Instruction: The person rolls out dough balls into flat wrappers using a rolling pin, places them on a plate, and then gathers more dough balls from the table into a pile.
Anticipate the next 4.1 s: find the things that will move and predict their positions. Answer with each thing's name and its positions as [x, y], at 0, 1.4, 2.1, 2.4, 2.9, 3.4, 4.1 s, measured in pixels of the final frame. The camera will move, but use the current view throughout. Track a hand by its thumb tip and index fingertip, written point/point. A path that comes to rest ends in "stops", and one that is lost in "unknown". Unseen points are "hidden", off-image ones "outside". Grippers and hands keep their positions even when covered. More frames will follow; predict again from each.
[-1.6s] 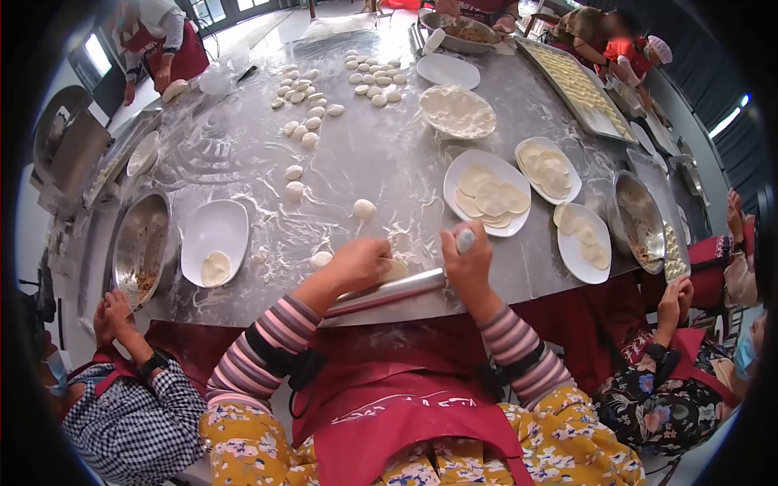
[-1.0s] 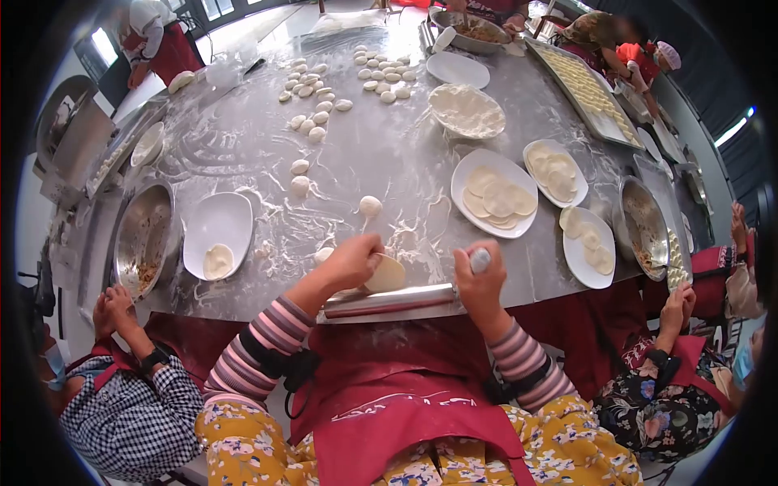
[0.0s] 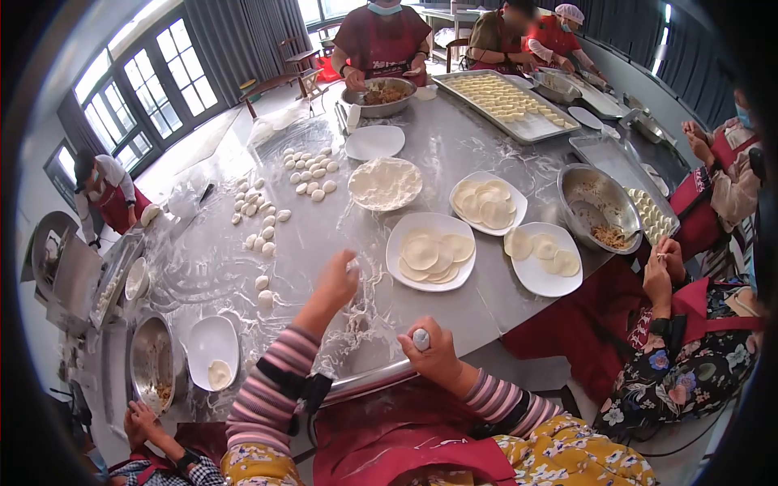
steel rolling pin with handle: [371, 382] [352, 364] [357, 378] [350, 357] [350, 358] [350, 356] [357, 373]
piece of white dough: [353, 265] hidden [363, 348] [361, 335] [363, 333] [365, 333] [365, 349]
left hand: [355, 266]/[351, 255] [351, 344]/[348, 339] [345, 351]/[345, 348] [350, 339]/[349, 337] stops
right hand: [400, 338]/[413, 333] [378, 297]/[389, 296] [399, 323]/[410, 320] [370, 289]/[380, 285] [371, 289]/[380, 286] [371, 289]/[383, 286] [392, 315]/[403, 314]

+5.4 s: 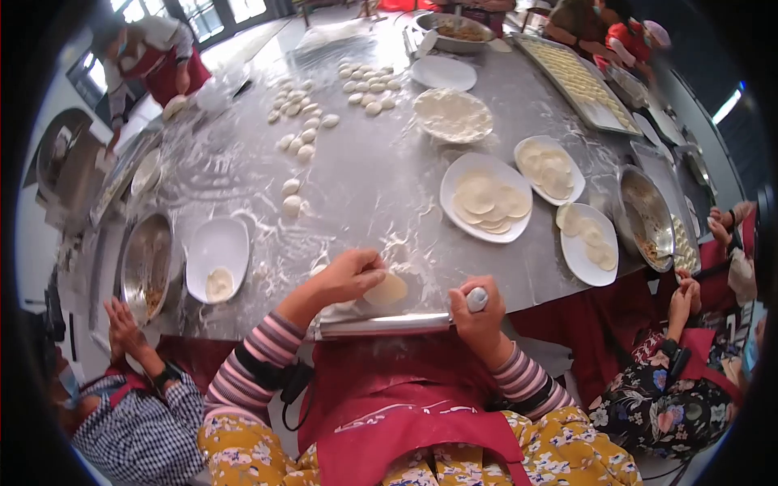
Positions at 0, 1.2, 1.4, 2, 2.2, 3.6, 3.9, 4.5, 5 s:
steel rolling pin with handle: [389, 324] [384, 311] [385, 308] [380, 295] [379, 290] [397, 279] [391, 281] [382, 283] [383, 302]
piece of white dough: [385, 289] [506, 204] stops
handful of dough balls: [301, 140] [301, 140] [301, 140] [309, 139] [313, 150] [338, 213] stops
handful of dough balls: [371, 101] [371, 101] [371, 101] [371, 101] [371, 101] [367, 154] [374, 161] stops
handful of dough balls: [292, 104] [292, 104] [292, 104] [292, 104] [292, 104] [292, 104] [297, 108] [323, 147] [334, 176]
left hand: [381, 276]/[379, 277] [312, 203]/[289, 181] [327, 181]/[296, 165] [318, 114]/[305, 104] [331, 133]/[326, 116] [364, 145]/[365, 129] [297, 96]/[281, 87] [340, 143]/[331, 122] [320, 209]/[315, 190]
right hand: [450, 291]/[467, 289] [443, 278]/[460, 272] [443, 277]/[460, 267] [439, 276]/[451, 260] [439, 274]/[451, 257] [436, 281]/[448, 257] [434, 279]/[447, 278] [437, 266]/[451, 255] [439, 265]/[453, 252]

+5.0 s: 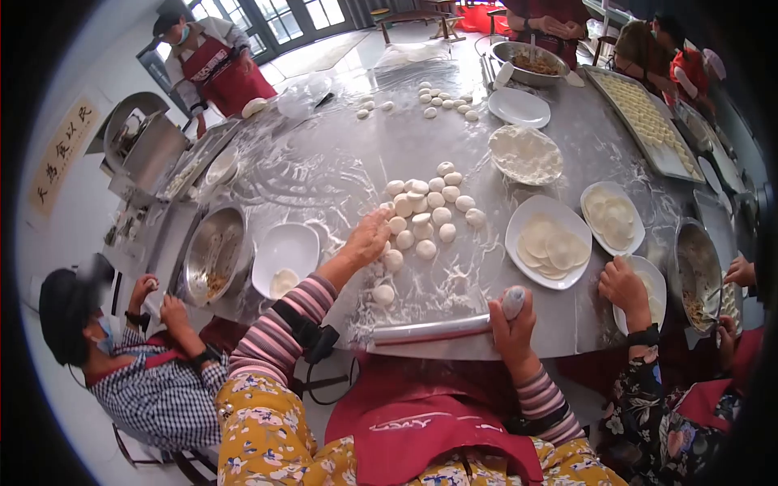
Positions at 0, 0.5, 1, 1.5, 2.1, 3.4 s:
steel rolling pin with handle: [435, 329] [432, 333] [442, 330] [449, 323] [449, 335] [462, 327]
small white dough ball: [384, 294] [387, 296] [426, 295] [430, 286] [430, 293] [443, 303]
left hand: [391, 232]/[389, 213] [390, 299]/[377, 287] [426, 289]/[431, 286] [440, 288]/[439, 278] [437, 290]/[440, 285] [443, 294]/[445, 285]
right hand: [492, 304]/[507, 294] [493, 304]/[509, 295] [494, 302]/[514, 291] [499, 301]/[521, 284] [495, 308]/[516, 296] [491, 306]/[513, 293]

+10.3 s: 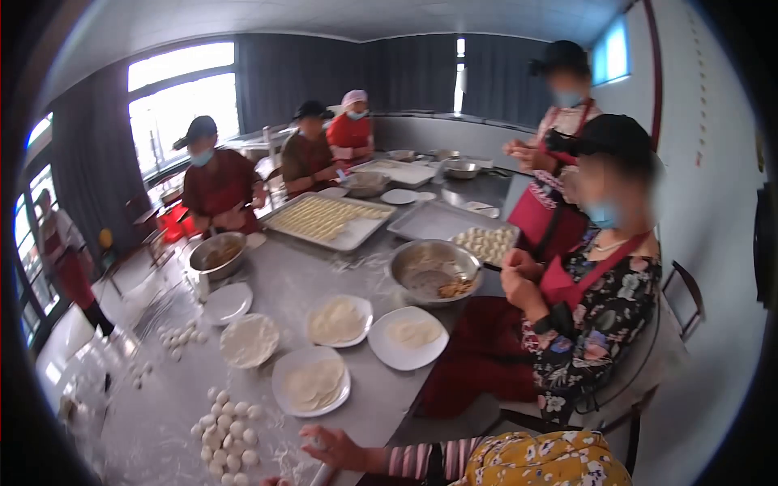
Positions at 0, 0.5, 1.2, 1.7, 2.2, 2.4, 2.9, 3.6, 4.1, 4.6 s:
steel rolling pin with handle: [322, 475] [320, 480] outside outside outside [314, 483] [319, 482] outside stops

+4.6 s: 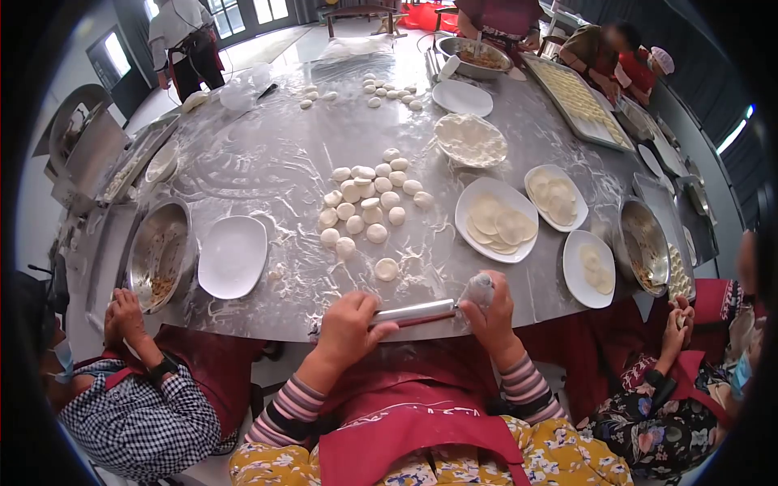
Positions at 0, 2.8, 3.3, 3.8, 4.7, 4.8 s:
steel rolling pin with handle: [404, 315] hidden hidden [399, 299] stops

